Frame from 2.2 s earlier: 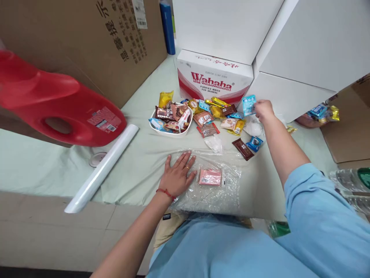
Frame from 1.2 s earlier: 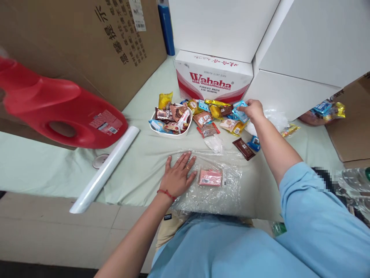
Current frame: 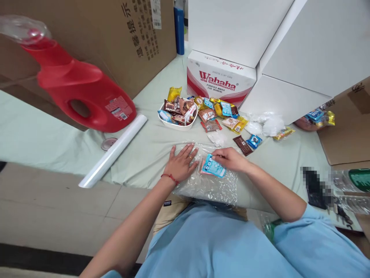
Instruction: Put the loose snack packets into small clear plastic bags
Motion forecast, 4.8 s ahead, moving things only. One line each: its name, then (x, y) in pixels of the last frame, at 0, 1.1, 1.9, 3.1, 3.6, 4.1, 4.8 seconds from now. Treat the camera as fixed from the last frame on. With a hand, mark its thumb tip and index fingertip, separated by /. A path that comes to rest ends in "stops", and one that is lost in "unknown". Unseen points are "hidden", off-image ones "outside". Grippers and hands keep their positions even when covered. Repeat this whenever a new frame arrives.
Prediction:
clear plastic wrap sheet: (209, 179) (208, 172) (209, 161) (207, 167) (209, 167) (222, 168) (223, 170)
right hand: (212, 157)/(212, 161) (234, 188)/(228, 188) (223, 150)/(217, 149) (213, 175)/(206, 171) (212, 175)/(204, 172) (235, 164)/(230, 158) (233, 169)/(234, 171)

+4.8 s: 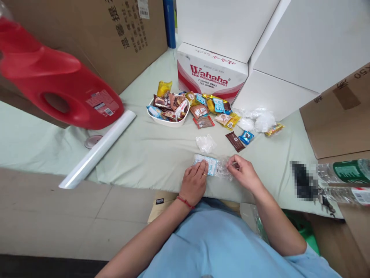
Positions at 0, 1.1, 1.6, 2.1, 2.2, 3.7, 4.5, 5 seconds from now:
pink snack packet: hidden (271, 147) (273, 140) (275, 139) (275, 139) (285, 146) (205, 164) (205, 164)
clear plastic wrap sheet: (214, 166) (271, 147) (273, 140) (276, 139) (276, 139) (285, 146) (205, 164) (205, 164)
white square bowl: (168, 114) (168, 114) (170, 108) (184, 117) (199, 116) (209, 165) (206, 166) (206, 166)
bunch of assorted snack packets: (168, 106) (168, 106) (171, 102) (186, 110) (200, 110) (206, 110) stops
light blue cake packet: (154, 112) (154, 112) (155, 109) (170, 111) (185, 109) (212, 133) stops
left hand: (202, 177)/(209, 164) (165, 161)/(169, 155) (178, 124)/(174, 118) (191, 132)/(189, 131) (202, 136)/(199, 135) (199, 189)/(203, 188) (169, 176)/(170, 172) (176, 174)/(177, 174)
right hand: (224, 165)/(225, 167) (274, 143)/(273, 142) (274, 139)/(278, 134) (240, 159)/(240, 153) (241, 158)/(240, 153) (282, 144)/(294, 145) (249, 137)/(246, 133) (276, 127)/(281, 127)

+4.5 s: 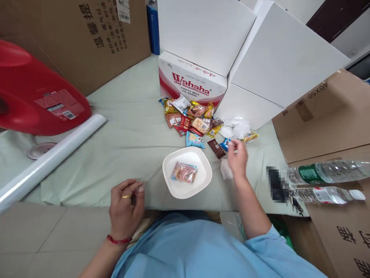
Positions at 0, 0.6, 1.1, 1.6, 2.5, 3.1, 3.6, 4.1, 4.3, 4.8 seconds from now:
pink snack packet: (184, 172) (184, 172) (184, 172) (184, 172) (203, 170) (256, 145) (252, 146) stops
clear plastic wrap sheet: (184, 172) (184, 172) (184, 172) (184, 172) (203, 170) (256, 145) (252, 146) stops
white square bowl: (187, 173) (187, 173) (187, 173) (187, 173) (212, 168) (259, 148) (257, 149) stops
plastic-wrapped yellow snack packet: (250, 137) (254, 143) (204, 164) (182, 170) (216, 158) (263, 148) (260, 151) stops
crumpled clear plastic wrap: (226, 169) (226, 169) (226, 169) (226, 169) (226, 169) (226, 169) (217, 167) (188, 173) (188, 168) (192, 177)
left hand: (143, 189)/(144, 184) (152, 186)/(154, 186) (153, 187)/(155, 187) (159, 191)/(160, 183) unknown
right hand: (229, 145)/(227, 141) (254, 136)/(258, 136) (210, 167)/(202, 157) (189, 167)/(182, 166) (231, 189)/(222, 185) (254, 159)/(254, 156) (217, 167)/(215, 167) (231, 147)/(232, 141) (210, 159)/(209, 156) (204, 170)/(206, 171)

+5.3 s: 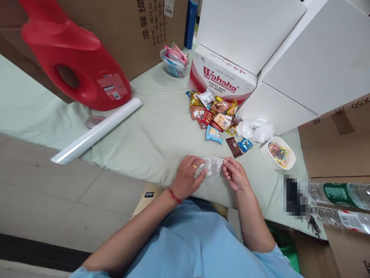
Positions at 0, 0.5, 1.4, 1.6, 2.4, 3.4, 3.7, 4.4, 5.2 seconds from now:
crumpled clear plastic wrap: (212, 165) (204, 152) (206, 162) (206, 164) (208, 170) (212, 168) (205, 161) (214, 173) (205, 133)
left hand: (204, 168)/(205, 163) (202, 161)/(202, 163) (196, 153)/(192, 159) (195, 153)/(191, 159) (205, 157)/(204, 162) (202, 165)/(198, 166) (190, 155)/(188, 155) (197, 173)/(189, 168) (192, 130)/(188, 136)
right hand: (223, 161)/(225, 164) (218, 168)/(219, 160) (216, 164)/(217, 162) (217, 160)/(217, 162) (221, 162)/(220, 157) (226, 162)/(225, 165) (221, 166)/(223, 165) (242, 167)/(240, 167) (228, 143)/(219, 141)

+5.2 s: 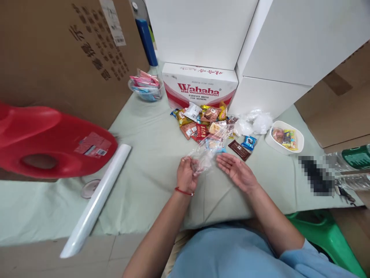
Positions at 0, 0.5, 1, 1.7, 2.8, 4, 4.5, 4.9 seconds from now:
crumpled clear plastic wrap: (207, 153) (221, 164) (225, 184) (231, 192) (228, 198) (215, 174) (214, 170) (205, 179)
light blue cake packet: (216, 145) (216, 145) (216, 145) (216, 145) (222, 186) (215, 180) (215, 180) (209, 178)
left hand: (193, 153)/(191, 160) (195, 151)/(194, 157) (188, 162)/(187, 162) (211, 206)/(207, 177) (206, 202)/(202, 177) (187, 178)/(186, 184) (194, 172)/(185, 164) (192, 172)/(188, 170)
right hand: (235, 156)/(225, 154) (252, 158)/(252, 165) (262, 187)/(259, 192) (242, 160)/(238, 158) (232, 197)/(231, 187) (234, 172)/(236, 178) (218, 157)/(217, 153) (217, 186)/(207, 185)

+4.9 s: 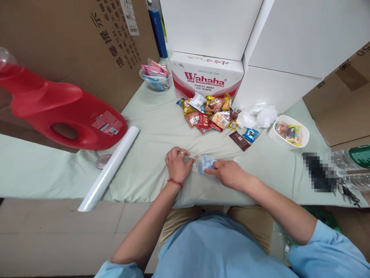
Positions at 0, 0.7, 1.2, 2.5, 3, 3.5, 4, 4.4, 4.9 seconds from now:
crumpled clear plastic wrap: (203, 164) (222, 165) (213, 164) (285, 133) stops
light blue cake packet: (207, 164) (218, 165) (211, 164) (285, 133) stops
clear bowl of pink and blue snacks: (156, 76) (156, 76) (156, 76) (156, 76) (158, 75) (158, 107) (167, 131) stops
crumpled clear plastic wrap: (246, 119) (246, 119) (246, 119) (246, 119) (246, 119) (246, 119) (249, 119) (223, 165) (225, 170)
left hand: (191, 157)/(188, 156) (215, 174)/(221, 168) (211, 177)/(218, 170) (173, 160)/(176, 157) (169, 89)/(158, 80) (160, 116)/(156, 115) (181, 184)/(182, 179) (220, 167)/(221, 172) (221, 174)/(218, 176)
right hand: (214, 171)/(205, 170) (221, 180)/(216, 178) (223, 160)/(221, 160) unknown

